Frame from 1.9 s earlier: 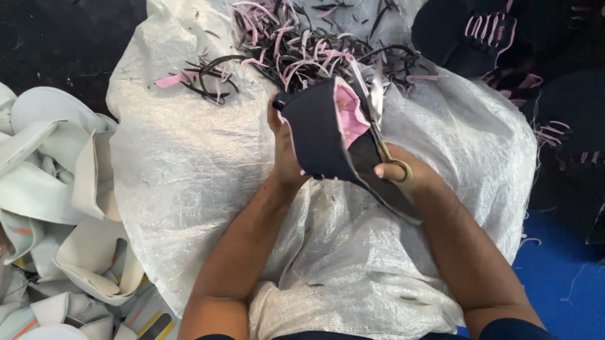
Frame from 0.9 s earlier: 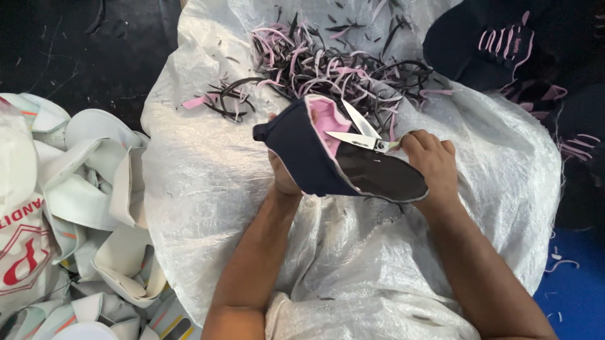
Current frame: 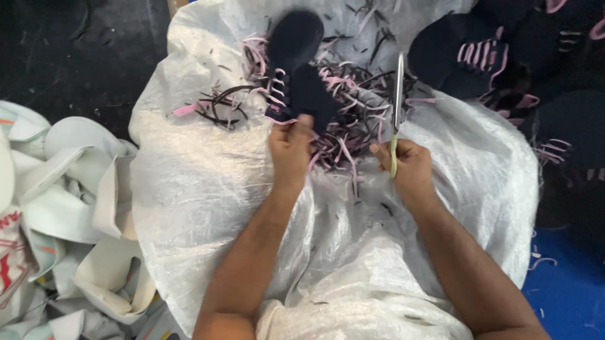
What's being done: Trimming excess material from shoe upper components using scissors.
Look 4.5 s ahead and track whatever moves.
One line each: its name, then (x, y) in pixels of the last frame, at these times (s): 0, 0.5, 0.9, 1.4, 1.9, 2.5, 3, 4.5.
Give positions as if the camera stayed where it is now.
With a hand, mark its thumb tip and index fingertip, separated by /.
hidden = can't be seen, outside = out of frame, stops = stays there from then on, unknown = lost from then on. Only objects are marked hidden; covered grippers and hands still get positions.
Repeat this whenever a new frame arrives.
scissors with brass handles: (396, 123) (434, 115) (398, 124) (542, 135) (380, 118) (377, 44) outside (414, 93)
navy shoe upper with pink lining and laces: (298, 77) (360, 154) (343, 166) hidden hidden hidden hidden hidden
left hand: (314, 123)/(308, 126) (310, 120)/(330, 141) (292, 114)/(310, 116) (306, 120)/(318, 120) (354, 187)/(349, 173) (364, 198)/(357, 178) (363, 202)/(358, 179) (351, 156)/(364, 133)
right hand: (373, 148)/(376, 153) (405, 137)/(402, 125) (381, 146)/(383, 149) (511, 125)/(487, 121) (375, 146)/(378, 146) (402, 44)/(363, 82) outside (383, 140)/(385, 125)

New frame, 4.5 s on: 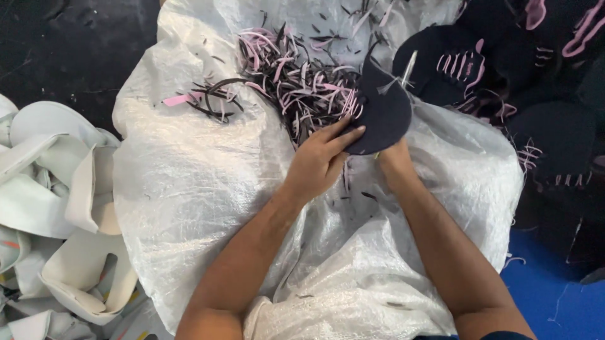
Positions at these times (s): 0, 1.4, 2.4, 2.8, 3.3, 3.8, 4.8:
scissors with brass handles: (402, 93) (389, 127) (353, 141) (351, 156) (350, 148) (348, 153) (356, 144)
navy shoe upper with pink lining and laces: (378, 109) (373, 164) (295, 82) (314, 87) (320, 85) (321, 94) (345, 96)
left hand: (343, 148)/(357, 126) (350, 140)/(352, 147) (280, 104)/(273, 89) (296, 111)/(288, 94) (313, 115)/(302, 95) (288, 99)/(294, 90) (322, 116)/(317, 97)
right hand: (372, 136)/(373, 123) (369, 141)/(378, 132) (344, 171)/(353, 158) (338, 190)/(360, 165) (340, 176)/(358, 169) (340, 173)/(365, 169) (340, 172)/(352, 161)

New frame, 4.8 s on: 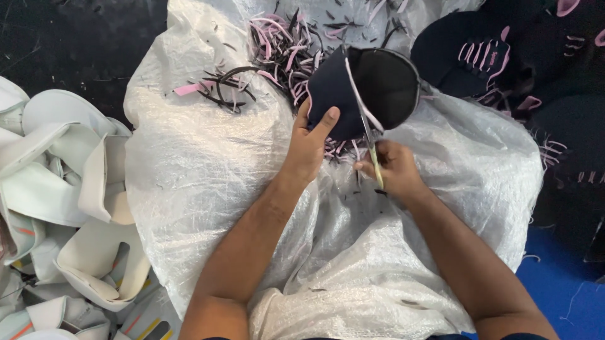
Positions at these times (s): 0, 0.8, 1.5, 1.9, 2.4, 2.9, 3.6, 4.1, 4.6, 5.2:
scissors with brass handles: (370, 140) (363, 136) (366, 136) (362, 146) (370, 130) (446, 102) (423, 104) (397, 115) (365, 129) (364, 136)
navy shoe upper with pink lining and laces: (359, 90) (348, 88) (349, 96) (340, 85) (338, 89) (360, 123) (359, 126) (322, 120) (322, 136) (323, 141)
left hand: (335, 111)/(330, 91) (327, 111)/(321, 92) (322, 105)/(330, 94) (325, 104)/(328, 84) (321, 109)/(327, 96) (298, 99)/(332, 110) (339, 127)/(331, 101) (304, 107)/(304, 93) (308, 100)/(313, 95) (309, 99)/(309, 107)
right hand: (353, 169)/(365, 157) (352, 163)/(359, 164) (354, 158)/(365, 157) (352, 180)/(363, 168) (354, 157)/(364, 159) (410, 122)/(398, 108) (396, 124)/(387, 125) (369, 138)/(374, 141) (380, 151)/(385, 134) (372, 153)/(382, 151)

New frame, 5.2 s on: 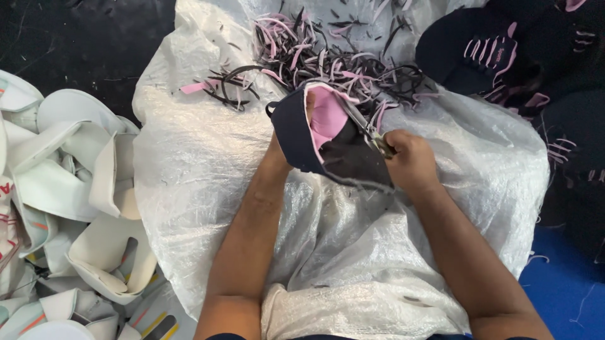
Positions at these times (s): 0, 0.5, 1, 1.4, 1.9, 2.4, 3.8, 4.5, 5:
scissors with brass handles: (369, 132) (370, 132) (367, 151) (375, 169) (373, 173) (396, 154) (402, 122) (401, 136) (422, 104)
navy shoe upper with pink lining and laces: (326, 137) (328, 145) (324, 125) (344, 136) (341, 119) (348, 120) (349, 134) (333, 169) (374, 140)
left hand: (312, 95)/(313, 103) (320, 98)/(333, 107) (313, 90)/(318, 94) (313, 117)/(311, 106) (323, 111)/(341, 115) (331, 116)/(337, 111) (341, 128)/(324, 97) (345, 146)/(353, 142) (370, 142)/(371, 108)
right hand: (377, 149)/(387, 147) (366, 152)/(388, 144) (359, 163)/(375, 162) (357, 165)/(364, 145) (350, 169)/(360, 157) (373, 146)/(373, 145) (380, 141)/(376, 138) (368, 183)/(365, 155) (381, 147)/(382, 131)

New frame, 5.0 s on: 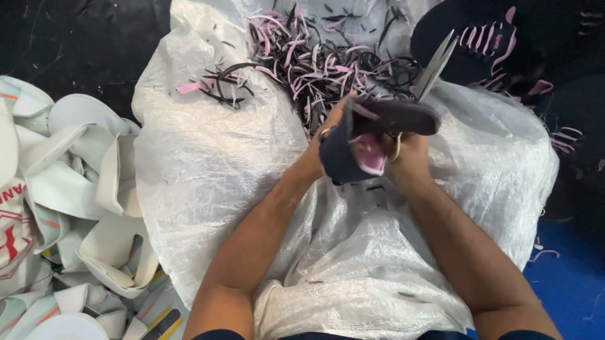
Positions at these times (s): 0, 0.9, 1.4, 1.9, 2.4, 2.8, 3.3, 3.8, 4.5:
scissors with brass handles: (414, 99) (419, 102) (437, 89) (393, 118) (400, 111) (401, 104) (371, 129) (375, 134) (374, 128)
navy shoe upper with pink lining and laces: (367, 137) (324, 91) (380, 119) (349, 132) (353, 148) (340, 136) (303, 123) (302, 127) (310, 132)
left hand: (361, 140)/(361, 106) (343, 128)/(347, 125) (345, 137)/(358, 112) (356, 144)/(316, 86) (364, 151)/(346, 121) (335, 111)/(338, 113) (297, 103)/(294, 119) (298, 106)/(299, 113) (304, 107)/(312, 109)
right hand: (375, 144)/(375, 128) (389, 119)/(389, 125) (397, 118)/(399, 119) (378, 140)/(382, 136) (376, 142)/(380, 135) (380, 133)/(384, 128) (361, 161)/(390, 139) (364, 153)/(391, 141) (364, 147)/(391, 139)

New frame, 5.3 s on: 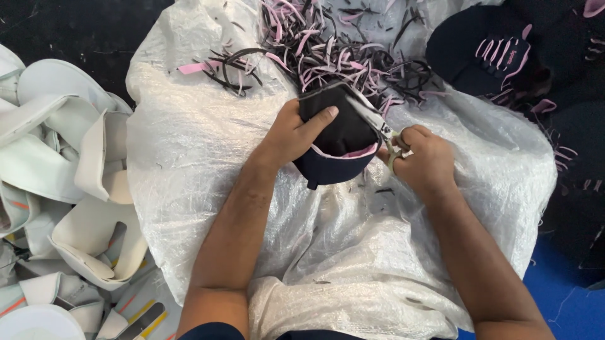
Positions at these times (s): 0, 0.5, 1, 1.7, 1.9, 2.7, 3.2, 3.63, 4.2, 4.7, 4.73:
scissors with brass handles: (385, 130) (389, 130) (390, 127) (382, 133) (381, 137) (397, 131) (415, 119) (495, 94) (443, 107) (410, 111) (408, 113)
navy shoe upper with pink lining and laces: (336, 134) (340, 137) (336, 148) (321, 159) (318, 161) (321, 156) (363, 175) (399, 104) (373, 91) (315, 65) (311, 65)
left hand: (334, 112)/(340, 109) (332, 105)/(341, 106) (338, 115)/(341, 123) (339, 132)/(336, 130) (338, 141)/(332, 138) (340, 137)/(335, 132) (380, 164)/(377, 141) (374, 143)/(351, 101) (364, 119)/(340, 75) (310, 86)/(281, 64) (304, 84)/(273, 64)
right hand: (379, 149)/(399, 146) (397, 145)/(405, 145) (377, 143)/(409, 135) (375, 150)/(404, 144) (377, 152)/(403, 148) (385, 147)/(411, 149) (390, 150)/(397, 148) (442, 116)/(453, 113) (408, 132)/(418, 129) (384, 138)/(396, 131) (383, 139)/(397, 130)

